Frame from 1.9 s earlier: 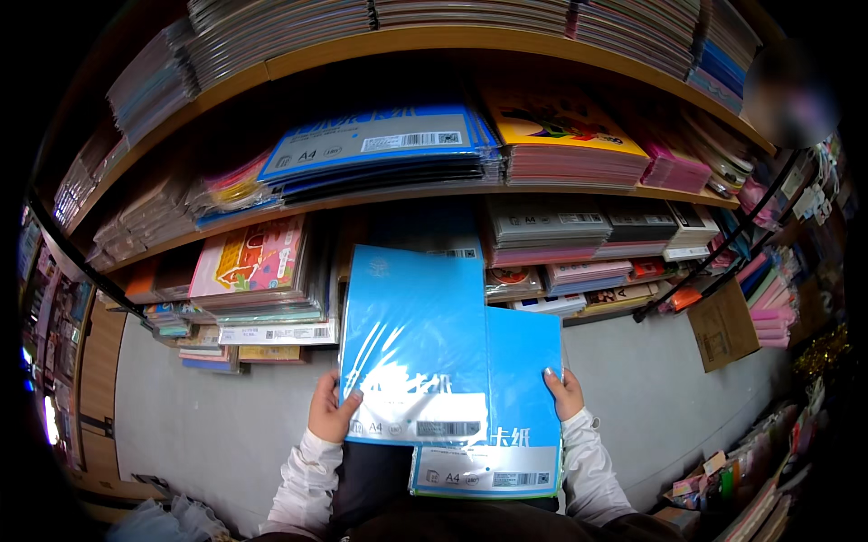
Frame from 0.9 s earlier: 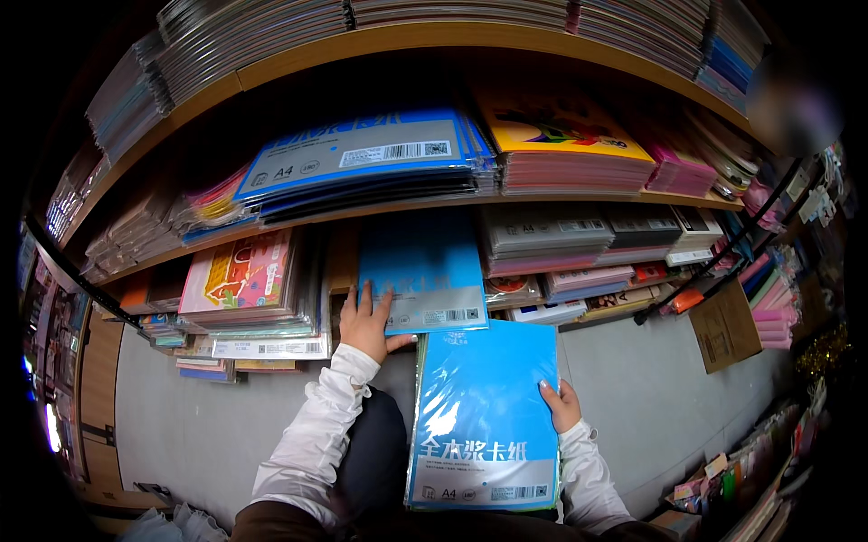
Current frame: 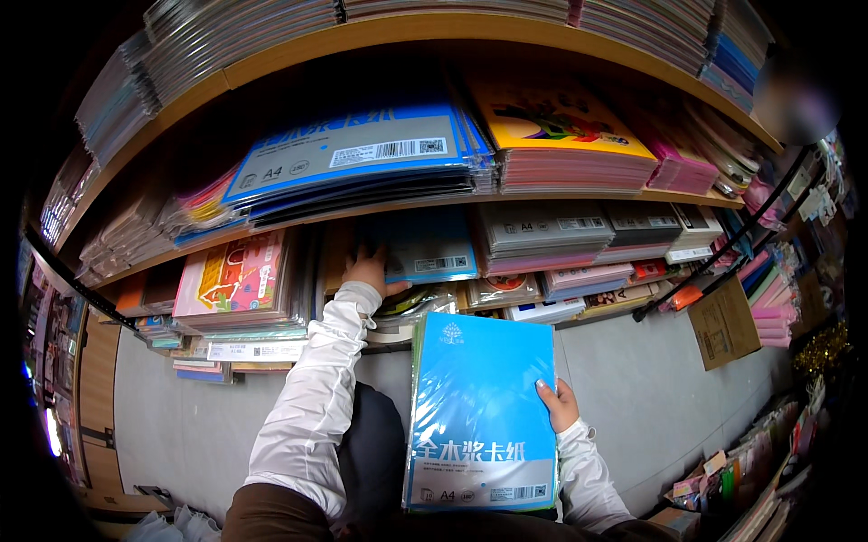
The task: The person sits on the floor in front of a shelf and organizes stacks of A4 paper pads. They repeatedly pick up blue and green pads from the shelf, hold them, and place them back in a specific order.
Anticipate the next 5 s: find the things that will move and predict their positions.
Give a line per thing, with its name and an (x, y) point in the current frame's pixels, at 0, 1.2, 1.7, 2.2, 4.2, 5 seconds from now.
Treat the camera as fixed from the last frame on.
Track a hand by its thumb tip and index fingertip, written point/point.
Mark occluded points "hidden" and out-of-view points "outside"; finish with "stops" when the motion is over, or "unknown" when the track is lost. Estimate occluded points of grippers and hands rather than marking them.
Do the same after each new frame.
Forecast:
blue A4 paper pack: hidden (483, 408) (484, 408) (483, 407) (409, 280) (413, 251)
left hand: (403, 287)/(385, 242) (382, 288)/(370, 253) (360, 294)/(340, 264) (362, 287)/(352, 272) (359, 306)/(348, 282) (399, 297)/(380, 269)

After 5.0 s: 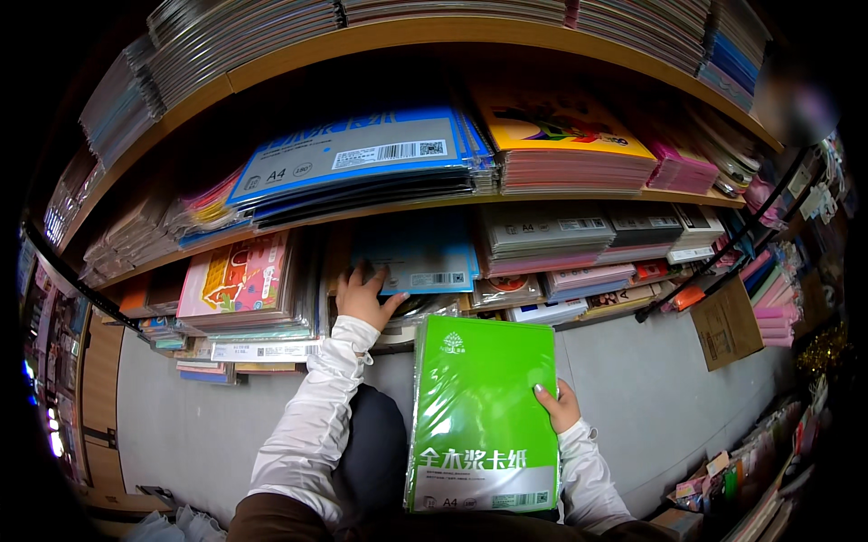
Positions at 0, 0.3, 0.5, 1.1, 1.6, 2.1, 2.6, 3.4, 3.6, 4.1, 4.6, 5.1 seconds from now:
green A4 paper pack: (484, 412) (485, 411) (486, 411) (487, 411) (486, 413) (482, 412) (473, 413) (395, 331) (407, 292) (421, 253) (419, 247) (421, 244)
left hand: (401, 298)/(383, 270) (409, 286)/(390, 263) (408, 283)/(389, 259) (394, 304)/(364, 270) (438, 477)/(420, 428) (423, 470)/(416, 438) (405, 462)/(397, 447) (331, 378)/(323, 360) (346, 324)/(337, 308) (396, 294)/(373, 262) (411, 293)/(381, 251) (412, 285)/(380, 243)

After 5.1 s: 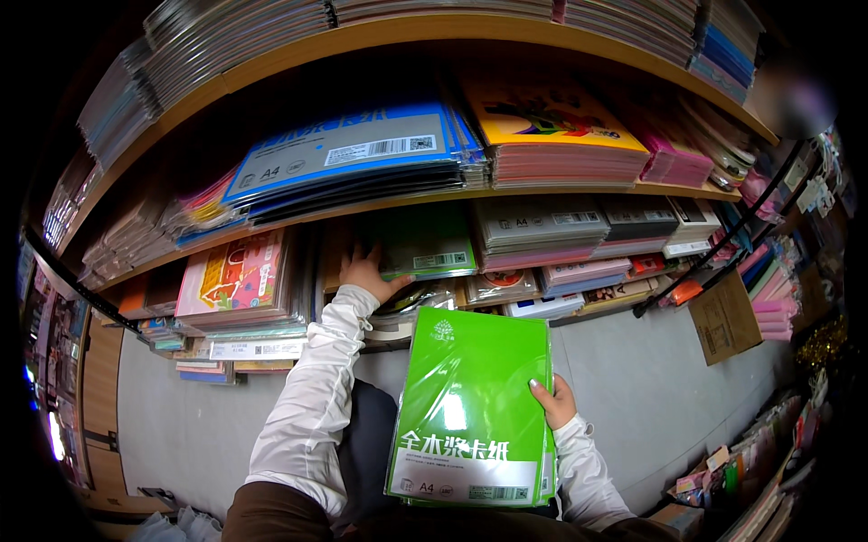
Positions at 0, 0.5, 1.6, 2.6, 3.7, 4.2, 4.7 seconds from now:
green A4 paper pack: (472, 402) (472, 403) (472, 402) hidden (444, 405) (394, 308) (419, 257)
green A4 paper pack: hidden hidden hidden hidden (533, 408) (480, 408) (479, 402)
left hand: (408, 281)/(377, 240) (362, 289)/(342, 259) (375, 282)/(359, 265) (370, 283)/(351, 263) (379, 433)/(369, 417) (333, 349)/(328, 334) (373, 275)/(353, 252)

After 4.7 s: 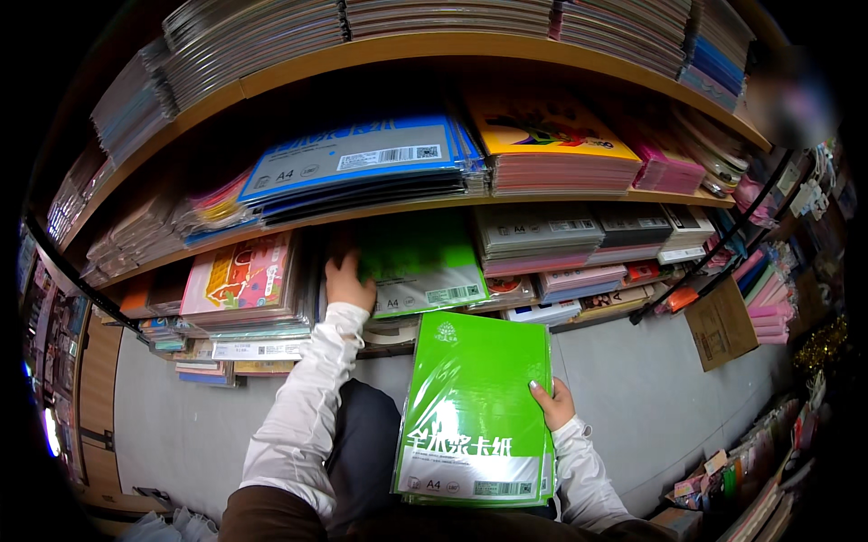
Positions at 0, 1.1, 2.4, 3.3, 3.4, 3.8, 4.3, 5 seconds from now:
green A4 paper pack: (477, 404) hidden (475, 403) (407, 310) (410, 287) (419, 265) (416, 252) (416, 248)
left hand: (375, 279)/(356, 257) (390, 286)/(384, 256) (420, 456)/(406, 428) (350, 351)/(341, 329) (356, 323)/(347, 304) (401, 324)/(377, 290) (398, 296)/(375, 263) (395, 283)/(374, 251)

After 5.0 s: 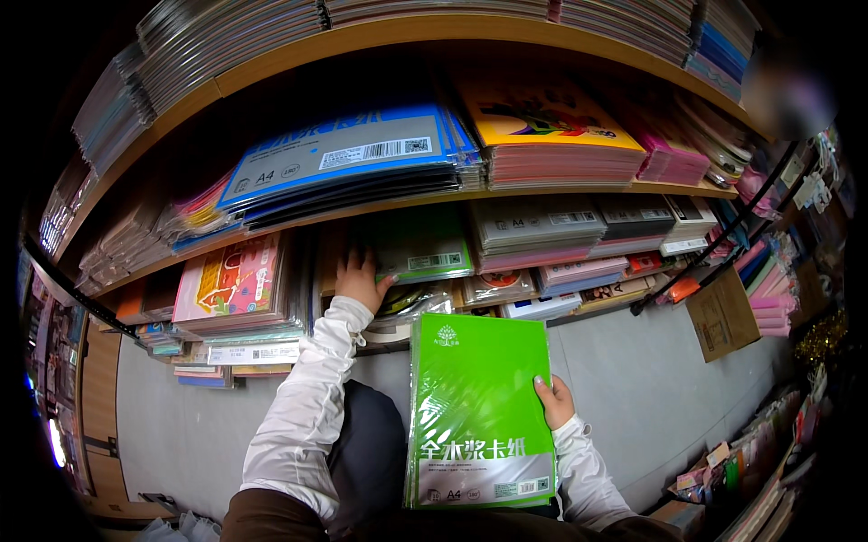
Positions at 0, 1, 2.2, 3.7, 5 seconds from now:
green A4 paper pack: (480, 408) (481, 409) (460, 418) (405, 256) (413, 242)
left hand: (391, 280)/(369, 248) (387, 286)/(371, 249) (413, 462)/(400, 435) (396, 310)/(382, 268) (395, 284)/(381, 238)

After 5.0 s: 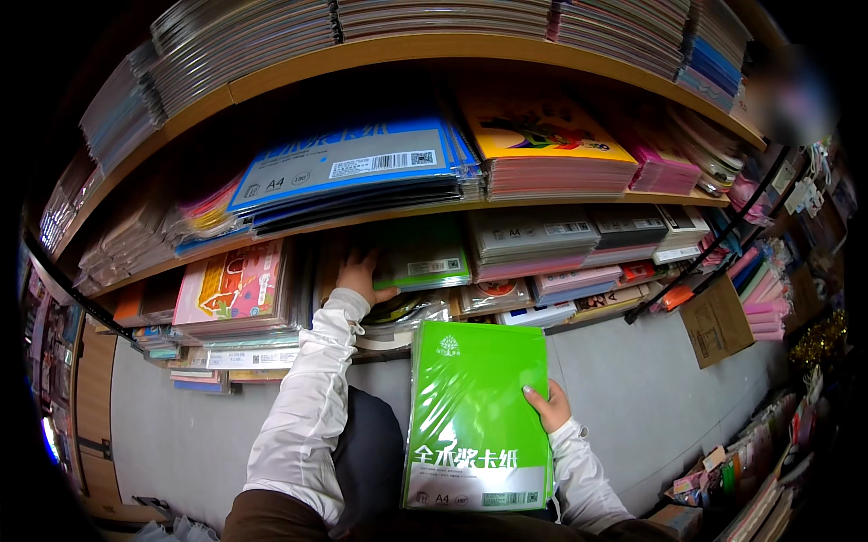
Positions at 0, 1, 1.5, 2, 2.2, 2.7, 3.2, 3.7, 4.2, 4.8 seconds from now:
green A4 paper pack: hidden (480, 413) (476, 410) (436, 401) (398, 362) (405, 278) (407, 270) (407, 270) (409, 255) (411, 254)
stack of A4 paper packs: hidden (480, 415) (480, 412) (516, 414) (493, 414) (481, 413) stops
left hand: (393, 292)/(379, 247) (402, 329)/(377, 276) (434, 462)/(411, 417) (377, 441)/(363, 406) (344, 408)/(331, 375) (359, 291)/(344, 268) (386, 315)/(368, 280) (404, 329)/(381, 285) (404, 298)/(384, 259) (393, 296)/(382, 256)

